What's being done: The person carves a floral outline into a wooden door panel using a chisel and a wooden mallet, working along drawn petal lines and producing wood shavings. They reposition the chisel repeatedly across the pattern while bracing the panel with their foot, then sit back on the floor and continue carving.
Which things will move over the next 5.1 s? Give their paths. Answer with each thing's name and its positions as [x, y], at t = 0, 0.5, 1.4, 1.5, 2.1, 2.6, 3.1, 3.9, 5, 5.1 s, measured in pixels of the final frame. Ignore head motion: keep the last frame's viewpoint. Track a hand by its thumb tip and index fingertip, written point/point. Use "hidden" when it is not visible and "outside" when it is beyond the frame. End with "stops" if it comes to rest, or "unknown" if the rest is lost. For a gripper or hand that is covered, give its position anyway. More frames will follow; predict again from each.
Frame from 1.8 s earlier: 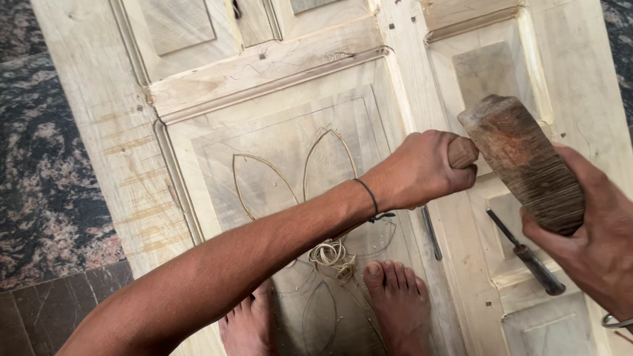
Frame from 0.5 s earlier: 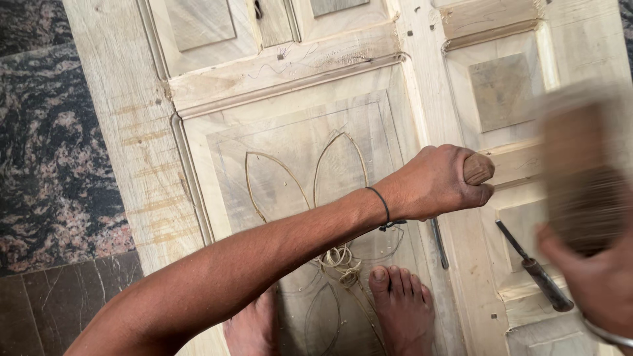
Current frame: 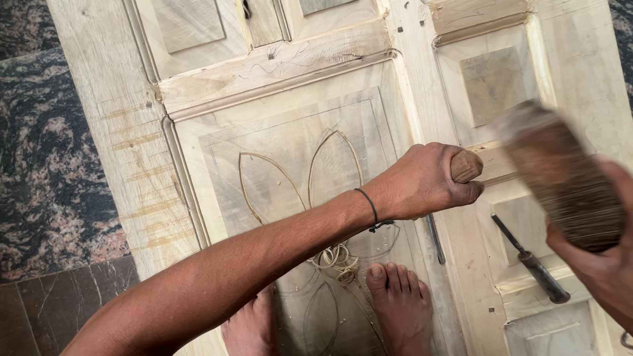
wooden-handled carving chisel: [464, 167] [461, 170] [318, 123] [293, 109] [268, 112] [243, 89] [326, 41] [413, 29] [457, 29] [453, 24]
wooden block mallet: [562, 178] [532, 191] [454, 243] [456, 240] [467, 238] [468, 237] [476, 240] [490, 251] hidden hidden
left hand: [477, 192]/[455, 188] [479, 198]/[454, 191] [373, 117]/[333, 137] [338, 79]/[310, 111] [318, 81]/[302, 112] [275, 38]/[273, 78] outside/[337, 45] [450, 29]/[431, 33] [467, 49]/[461, 44] [466, 47]/[460, 40]
right hand: [537, 232]/[575, 204] [529, 242]/[571, 173] [451, 283]/[476, 227] [452, 281]/[480, 230] [460, 277]/[492, 229] [460, 277]/[493, 228] [470, 279]/[499, 230] [483, 290]/[507, 245] [395, 279]/[397, 278] [394, 278]/[395, 276]

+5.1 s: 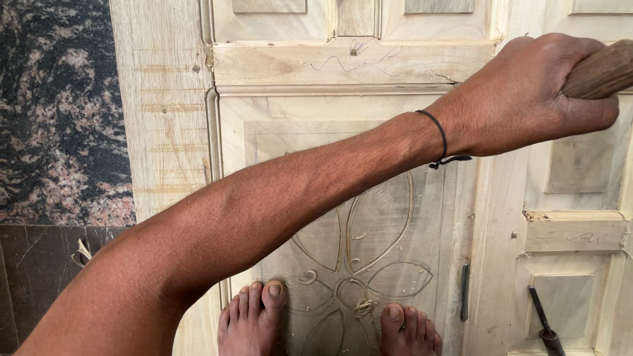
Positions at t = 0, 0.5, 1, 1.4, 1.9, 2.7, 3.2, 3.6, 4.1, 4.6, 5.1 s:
wooden-handled carving chisel: [589, 77] [580, 77] [566, 69] [543, 66] [528, 63] [547, 75] [550, 54] [544, 54] [528, 52] [517, 51] [514, 54]
wooden block mallet: hidden hidden hidden [630, 34] [629, 36] [628, 38] outside outside outside [629, 44] outside
left hand: [599, 113]/[583, 96] [588, 109]/[571, 96] [578, 105]/[559, 91] [561, 104]/[534, 89] [553, 97]/[525, 94] [568, 110]/[560, 75] [565, 96]/[539, 83] [561, 91]/[531, 84] [545, 87]/[514, 87] [539, 86]/[509, 81] [536, 84]/[505, 84]

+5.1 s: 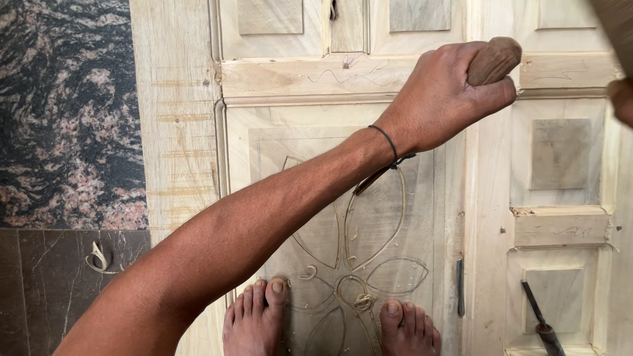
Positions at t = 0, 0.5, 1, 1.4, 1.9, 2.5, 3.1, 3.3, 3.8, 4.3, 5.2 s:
wooden-handled carving chisel: [489, 65] [484, 66] [473, 72] [467, 73] [459, 82] [450, 79] [444, 63] [454, 63] [456, 90] [459, 104] [414, 91]
wooden block mallet: [615, 35] [608, 47] [617, 34] [582, 48] [544, 63] [609, 53] [589, 82] [595, 81] [592, 81] [583, 62] [597, 65]
left hand: [509, 89]/[484, 91] [502, 92]/[477, 92] [495, 92]/[470, 93] [488, 96]/[472, 88] [485, 103]/[462, 102] [467, 106]/[448, 104] [471, 80]/[458, 66] [481, 83]/[460, 84] [487, 103]/[478, 83] [479, 126]/[470, 108] [442, 105]/[423, 110]

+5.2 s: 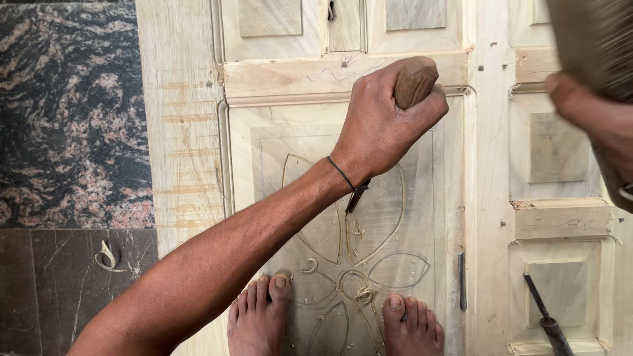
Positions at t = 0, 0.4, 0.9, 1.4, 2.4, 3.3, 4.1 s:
wooden-handled carving chisel: [410, 87] [389, 94] [308, 89] [332, 126] [377, 102] [356, 130] [355, 156]
wooden block mallet: [595, 59] [478, 77] [491, 219] [507, 222] stops
left hand: [438, 100]/[420, 106] [409, 94]/[393, 109] [314, 21]/[309, 55] [338, 50]/[328, 73] [375, 55]/[368, 40] [361, 44]/[365, 52] [363, 74]/[364, 90]
right hand: [399, 308]/[401, 303] [467, 188]/[484, 125] [455, 226]/[500, 192] [480, 218]/[503, 195] stops

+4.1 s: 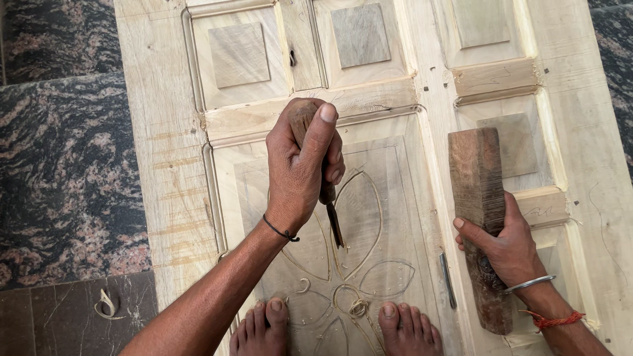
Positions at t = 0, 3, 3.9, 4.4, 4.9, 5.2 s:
wooden-handled carving chisel: [322, 178] [220, 178] outside outside outside outside
wooden block mallet: [482, 223] hidden hidden hidden hidden [506, 114]
left hand: [316, 110]/[323, 122] [90, 6]/[184, 72] outside outside outside/[123, 342] outside/[133, 352]
right hand: [458, 221]/[475, 200] [499, 183]/[506, 164] [539, 135]/[523, 121] unknown

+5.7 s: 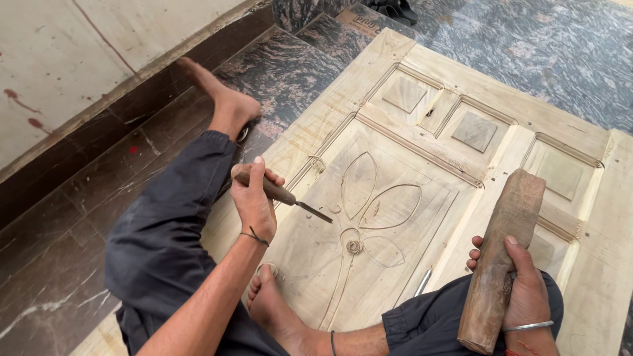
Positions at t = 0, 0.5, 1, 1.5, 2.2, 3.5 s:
wooden-handled carving chisel: [279, 194] [266, 186] [254, 190] [257, 188] [259, 187] [277, 189]
wooden block mallet: [502, 259] [483, 251] [445, 256] [440, 256] [442, 258] [282, 109]
left hand: [257, 158]/[256, 168] [242, 160]/[242, 167] [240, 166]/[238, 175] [247, 166]/[247, 176] [256, 164]/[258, 176] [294, 171]/[290, 184]
right hand: [512, 240]/[490, 236] [480, 236]/[475, 239] [435, 246]/[440, 248] [431, 245]/[433, 249] [434, 241]/[437, 250] [320, 147]/[268, 100]

